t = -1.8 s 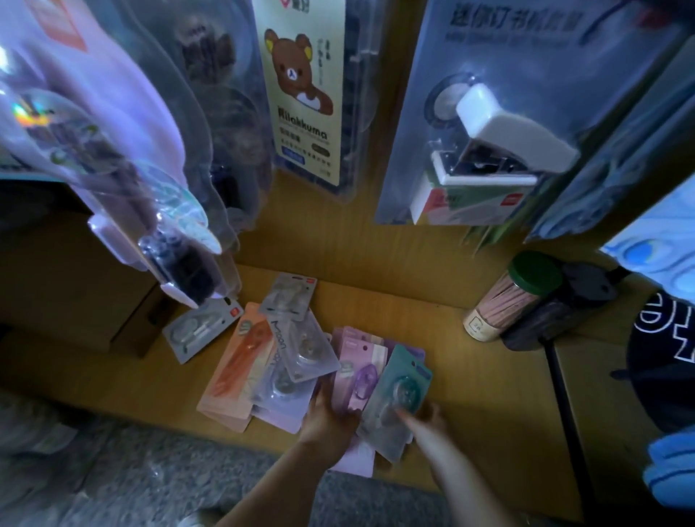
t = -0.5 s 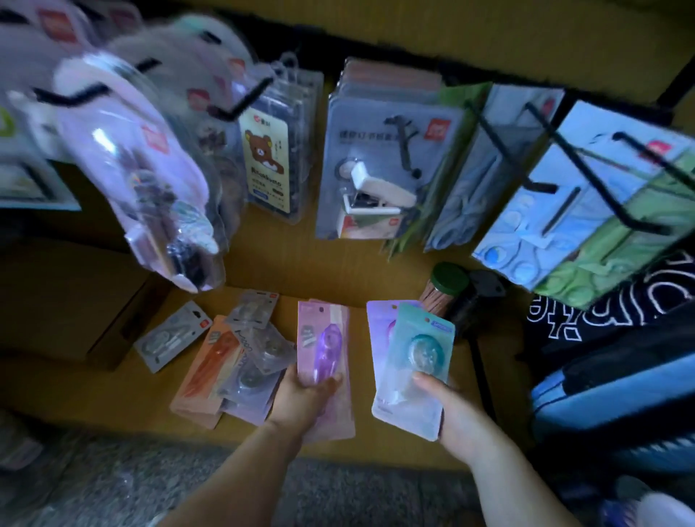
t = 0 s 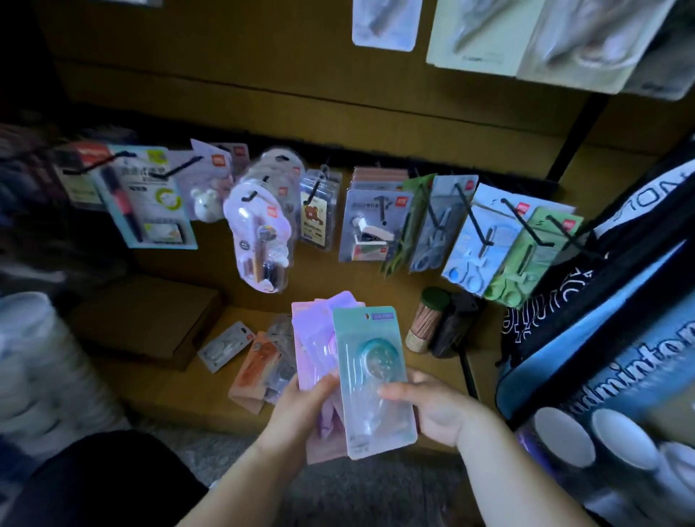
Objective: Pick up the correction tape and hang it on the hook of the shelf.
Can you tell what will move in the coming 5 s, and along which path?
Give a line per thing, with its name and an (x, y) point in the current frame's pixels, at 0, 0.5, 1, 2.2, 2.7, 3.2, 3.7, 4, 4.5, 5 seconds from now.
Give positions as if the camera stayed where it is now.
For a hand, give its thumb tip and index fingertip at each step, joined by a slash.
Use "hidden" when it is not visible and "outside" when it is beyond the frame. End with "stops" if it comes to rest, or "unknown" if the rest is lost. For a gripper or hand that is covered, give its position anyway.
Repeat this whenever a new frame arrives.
teal correction tape pack: (374, 380) (413, 220) (439, 37) outside outside outside outside hidden hidden hidden
purple pack with round pink correction tape: (323, 337) (325, 181) (307, 97) (274, 88) (287, 115) (316, 115) outside outside outside outside
pink pack with purple pen-style correction tape: (308, 375) (282, 230) (241, 116) (198, 89) (216, 119) (233, 96) (255, 97) (259, 99) (251, 93) (254, 118)
pink pack with purple pen-style correction tape: hidden hidden hidden outside outside outside (296, 50) (311, 59) (307, 54) (306, 79)
left hand: (347, 371)/(350, 376) (327, 215)/(329, 200) (294, 100)/(286, 81) (247, 66)/(252, 77) (255, 102)/(253, 101) (286, 80)/(296, 109) (289, 93)/(282, 105) (298, 92)/(284, 101) (297, 97)/(282, 111) (277, 116)/(268, 120)
right hand: (372, 392)/(364, 373) (397, 235)/(408, 201) (425, 69)/(436, 23) outside (393, 18)/(399, 8) (310, 47)/(314, 51) outside outside outside outside

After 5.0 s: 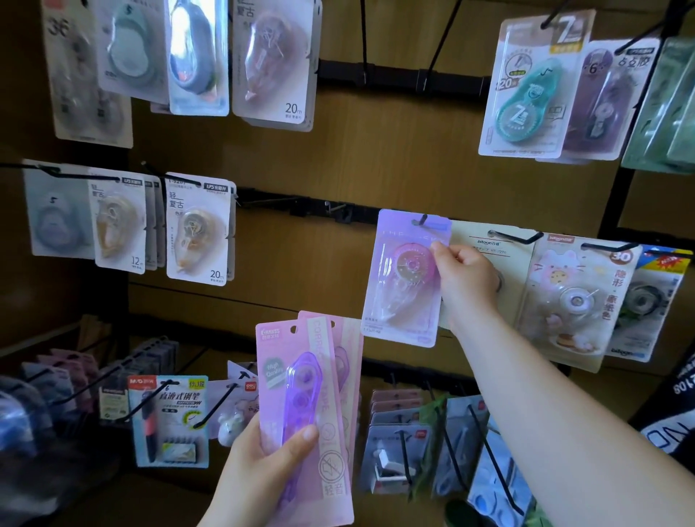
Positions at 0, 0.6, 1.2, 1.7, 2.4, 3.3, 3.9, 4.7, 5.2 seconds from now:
purple pack with round pink correction tape: (406, 278) (409, 263) stops
pink pack with purple pen-style correction tape: (304, 418) (283, 417) (300, 413) (368, 339) (326, 292) (339, 199) (339, 199) (339, 199) hidden
pink pack with purple pen-style correction tape: (347, 380) (325, 383) (328, 351) (276, 409) (221, 413) (215, 380) (287, 302) (310, 288) (328, 263)
left hand: (325, 424)/(313, 409) (312, 444)/(304, 399) (302, 431)/(296, 392) (286, 430)/(276, 396) (238, 445)/(233, 391) (234, 412)/(236, 369) (293, 379)/(273, 334) (297, 338)/(293, 322) (316, 304)/(312, 300)
right hand: (436, 240)/(431, 254) (431, 283)/(446, 266) (319, 383)/(330, 405) (391, 326)/(391, 341) (354, 278)/(356, 292) (335, 278)/(351, 262) (313, 253)/(312, 261) (327, 242)/(325, 248) (334, 242)/(339, 251)

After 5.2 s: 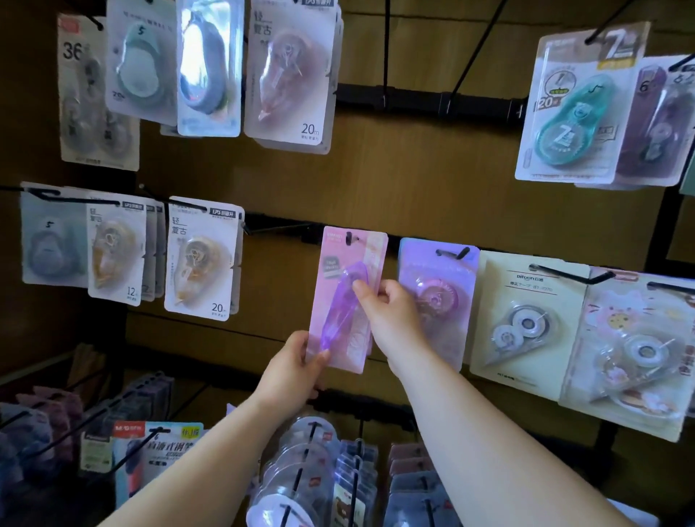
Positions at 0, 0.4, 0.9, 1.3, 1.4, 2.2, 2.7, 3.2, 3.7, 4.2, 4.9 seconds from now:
left hand: (330, 344)/(325, 339) (272, 415)/(274, 401) outside outside outside outside outside outside outside outside outside
right hand: (352, 274)/(356, 283) (382, 376)/(377, 374) outside outside outside outside outside outside outside outside outside

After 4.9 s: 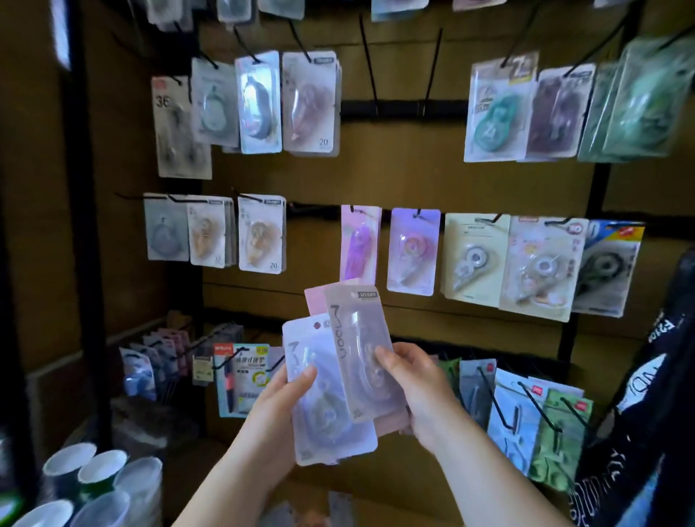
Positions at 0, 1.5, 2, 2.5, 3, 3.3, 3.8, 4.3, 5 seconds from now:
pink pack with purple pen-style correction tape: (321, 301) (210, 262) (206, 251) (216, 258) (242, 238) (254, 278) (239, 292) (218, 297) (223, 294)
pale lavender Moon correction tape pack: (365, 350) (286, 244) (305, 241) (304, 237) (300, 223) (300, 223) (300, 223) (300, 223) hidden
lavender-blue Moon correction tape pack: (326, 391) (216, 320) (213, 310) (221, 316) (253, 309) (294, 293) (312, 253) (286, 244) (310, 241)
left hand: (327, 369)/(341, 350) (225, 313)/(218, 300) (229, 316)/(225, 294) (223, 316)/(224, 296) (252, 305)/(247, 281) (262, 300)/(258, 278) (232, 308)/(219, 283) (214, 315)/(202, 289) (223, 318)/(213, 292)
right hand: (372, 343)/(375, 347) (299, 243)/(298, 246) (309, 236)/(326, 239) (302, 249)/(319, 243) (258, 310)/(269, 303) (296, 290)/(298, 289) (320, 246)/(321, 246) (295, 238)/(302, 239) (314, 234)/(325, 236)

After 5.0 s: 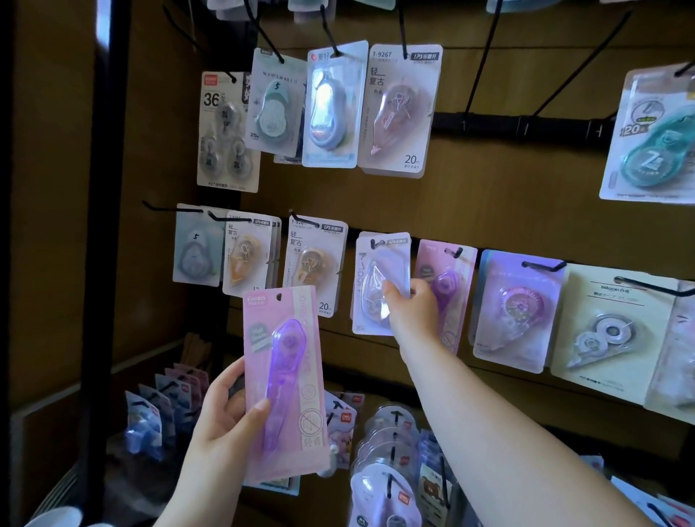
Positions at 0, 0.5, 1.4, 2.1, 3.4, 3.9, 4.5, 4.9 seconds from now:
pink pack with purple pen-style correction tape: (285, 382) (297, 379) (413, 325) (405, 318) hidden hidden hidden hidden
left hand: (269, 394)/(260, 358) (287, 396)/(277, 353) (456, 380)/(453, 347) (432, 358)/(407, 325) outside outside outside outside
right hand: (389, 277)/(397, 278) (388, 310)/(396, 301) (478, 288)/(486, 277) (460, 294)/(463, 284) outside outside outside outside

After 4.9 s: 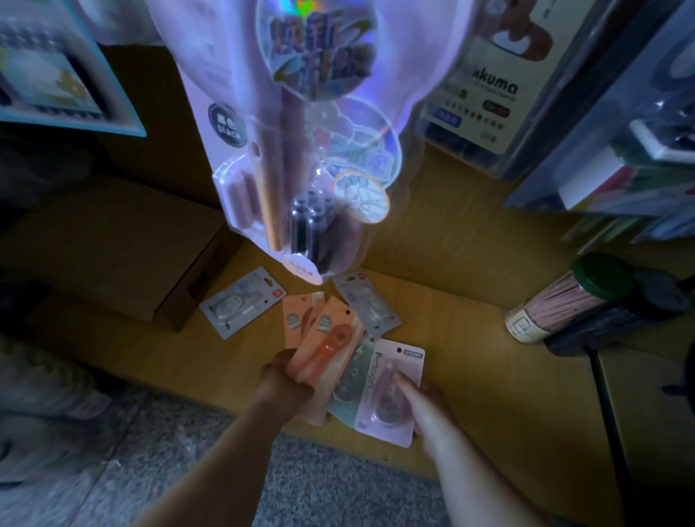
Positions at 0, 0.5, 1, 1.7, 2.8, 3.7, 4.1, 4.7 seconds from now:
pink Moon correction tape pack: (390, 392) (390, 394) (403, 381) (550, 512) hidden hidden hidden hidden
green Moon correction tape pack: (352, 382) (368, 348) (381, 355) outside hidden hidden hidden hidden
orange correction tape packs: (320, 353) (334, 368) (339, 371) outside hidden hidden hidden hidden
left hand: (301, 388)/(295, 360) (339, 383)/(329, 369) (353, 382)/(310, 346) outside/(323, 485) unknown
right hand: (386, 368)/(389, 369) (371, 378)/(373, 378) (379, 378)/(381, 367) (514, 465)/(491, 480) unknown

